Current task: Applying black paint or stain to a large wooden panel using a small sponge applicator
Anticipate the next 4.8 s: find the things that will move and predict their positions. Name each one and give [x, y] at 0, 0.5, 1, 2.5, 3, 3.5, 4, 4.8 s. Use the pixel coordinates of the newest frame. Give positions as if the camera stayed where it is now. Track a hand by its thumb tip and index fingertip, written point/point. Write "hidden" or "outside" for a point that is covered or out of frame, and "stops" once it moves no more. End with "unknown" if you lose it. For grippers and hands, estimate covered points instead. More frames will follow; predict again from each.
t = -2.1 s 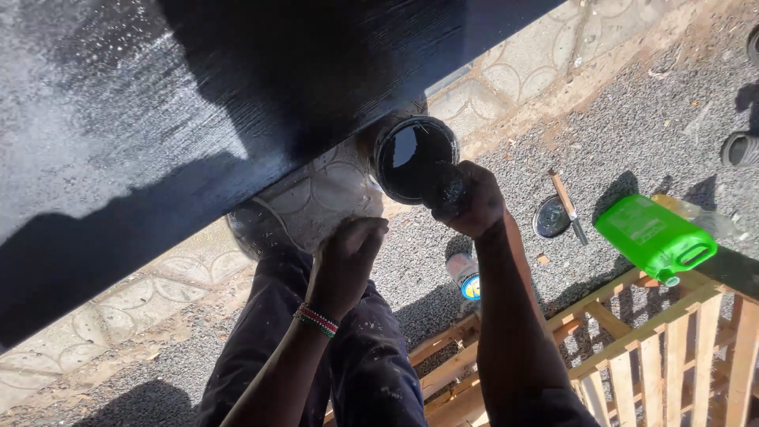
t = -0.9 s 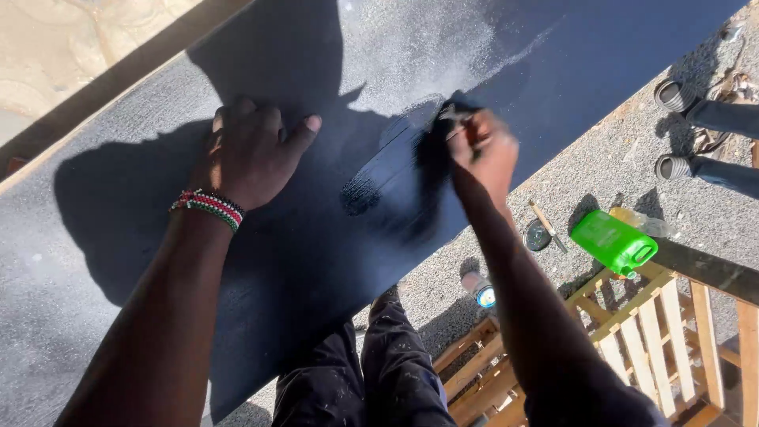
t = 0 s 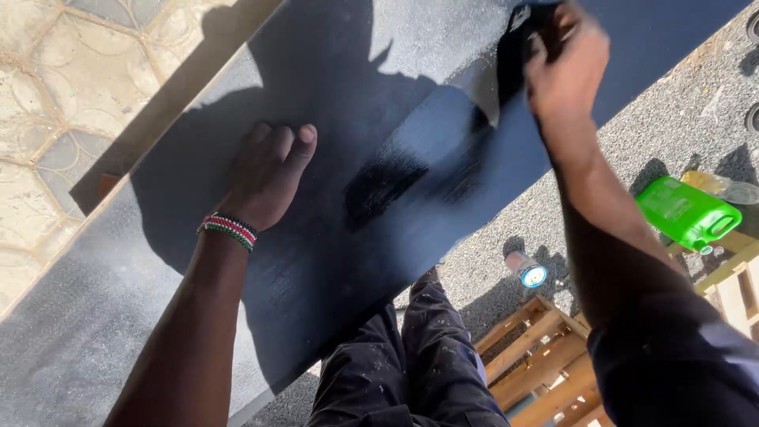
paint-soaked black sponge: [540, 26] outside hidden [532, 270] [490, 239] [480, 187] [480, 188] [467, 208]
left hand: [306, 123]/[295, 159] [295, 128]/[297, 162] [291, 116]/[307, 148] [489, 306]/[477, 311] [488, 287]/[480, 290] [491, 258]/[481, 252] [485, 249]/[475, 245] [461, 243]/[452, 241]
right hand: [527, 43]/[528, 49] [535, 21]/[539, 10] unknown

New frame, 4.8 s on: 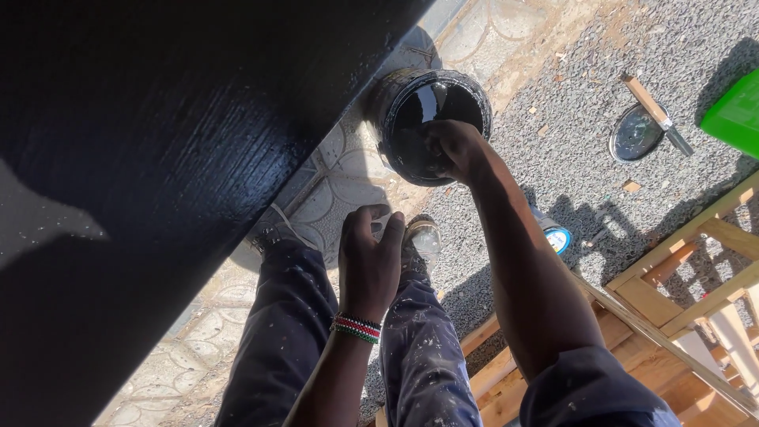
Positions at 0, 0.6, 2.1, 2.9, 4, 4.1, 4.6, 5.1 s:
paint-soaked black sponge: [425, 147] [444, 178] hidden hidden hidden hidden hidden hidden
left hand: [398, 214]/[389, 211] [361, 229]/[365, 224] unknown
right hand: [427, 145]/[430, 141] [448, 161]/[465, 172] unknown

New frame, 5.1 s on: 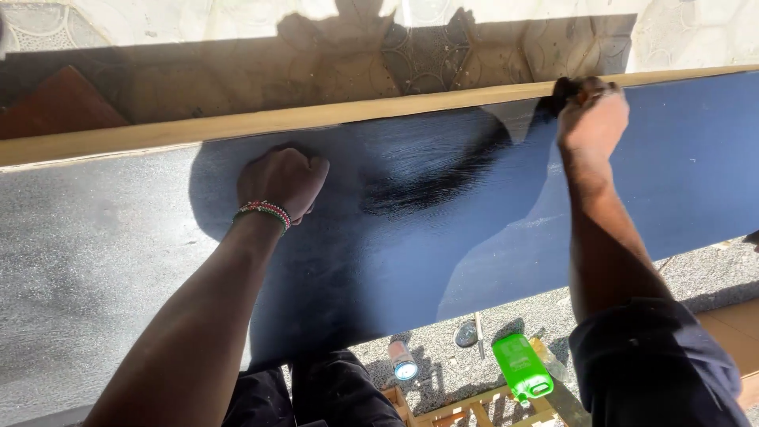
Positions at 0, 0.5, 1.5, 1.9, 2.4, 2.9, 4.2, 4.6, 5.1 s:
paint-soaked black sponge: [581, 93] [386, 114] [574, 111] [420, 184] [429, 378] [407, 335] [340, 335] [339, 315] [346, 302]
left hand: [317, 172]/[312, 212] [319, 165]/[308, 208] [313, 171]/[308, 215] [306, 182]/[306, 194] [363, 409]/[349, 422] [354, 295]/[349, 282] [299, 332]/[291, 316] [313, 366]/[308, 347] [318, 363]/[316, 345]
right hand: [567, 99]/[563, 92] [389, 125]/[380, 114] [569, 130]/[573, 109] [415, 188]/[408, 178] [435, 380]/[436, 374] [402, 339]/[409, 330] [336, 342]/[344, 334] [330, 314]/[338, 309] [342, 292]/[343, 294]

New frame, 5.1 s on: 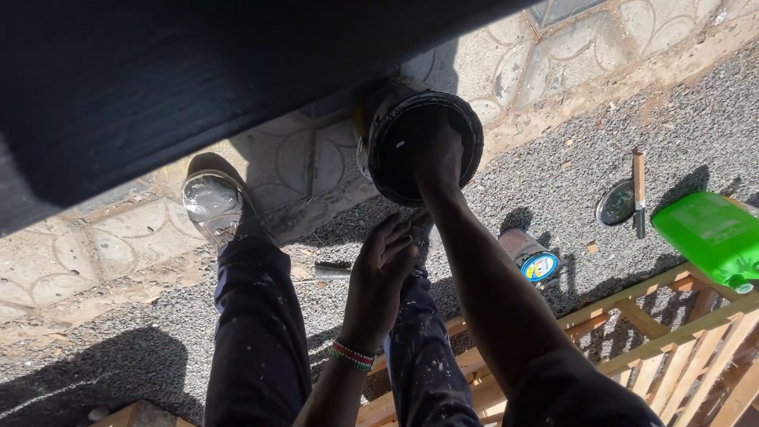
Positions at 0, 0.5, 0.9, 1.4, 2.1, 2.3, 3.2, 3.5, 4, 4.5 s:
paint-soaked black sponge: [436, 144] [440, 133] [424, 168] [420, 161] hidden hidden [430, 169] [415, 163] [425, 167] [414, 174]
left hand: [416, 249]/[400, 219] [398, 237]/[386, 218] [391, 229]/[382, 213] [368, 224]/[363, 211] [398, 241]/[392, 218] [393, 238]/[388, 218] [375, 221]/[372, 207] [373, 217]/[369, 203] [350, 206]/[359, 194] [326, 204]/[367, 194]
right hand: [424, 129]/[424, 136] [426, 147]/[430, 145] [424, 153]/[423, 154] [423, 135]/[423, 148] [429, 146]/[428, 145] [433, 143]/[432, 144] [421, 143]/[423, 155] [418, 135]/[420, 145] [411, 159]/[418, 159] [401, 168]/[407, 168]

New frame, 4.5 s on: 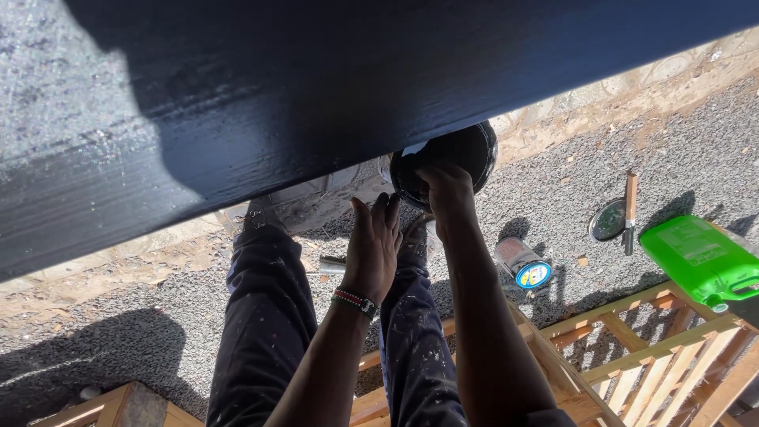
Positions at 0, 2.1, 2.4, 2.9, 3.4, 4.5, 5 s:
paint-soaked black sponge: [429, 178] [444, 174] [443, 175] [442, 171] [624, 214] outside [377, 32]
left hand: [350, 200]/[384, 194] [362, 180]/[385, 180] [363, 178]/[387, 180] [356, 181]/[382, 179] [370, 311]/[395, 281] unknown
right hand: [417, 172]/[422, 172] [448, 146]/[447, 150] [444, 146]/[435, 145] [447, 158]/[431, 150] [725, 251]/[632, 156] outside [373, 128]/[389, 79]

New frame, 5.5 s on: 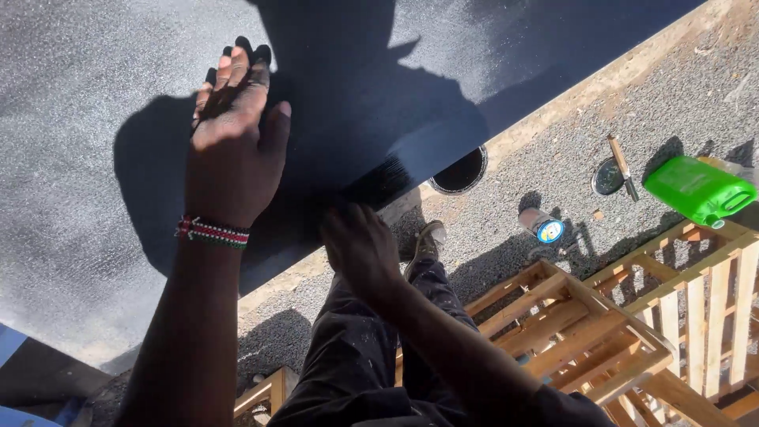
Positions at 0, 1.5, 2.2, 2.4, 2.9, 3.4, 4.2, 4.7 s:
paint-soaked black sponge: [338, 213] [592, 68] [307, 202] [335, 142] [371, 118] [494, 218] [449, 165] [443, 162]
left hand: [282, 118]/[263, 78] [340, 81]/[285, 90] [309, 94]/[286, 142] [302, 86]/[307, 95] [245, 92]/[235, 102] [450, 228]/[450, 208] [476, 214]/[460, 203] [459, 214]/[444, 208]
right hand: [339, 233]/[331, 217] [583, 81]/[582, 76] [296, 221]/[301, 225] [327, 156]/[331, 143] [371, 110]/[373, 113] [504, 234]/[486, 208] [447, 162]/[446, 164] [439, 162]/[440, 165]

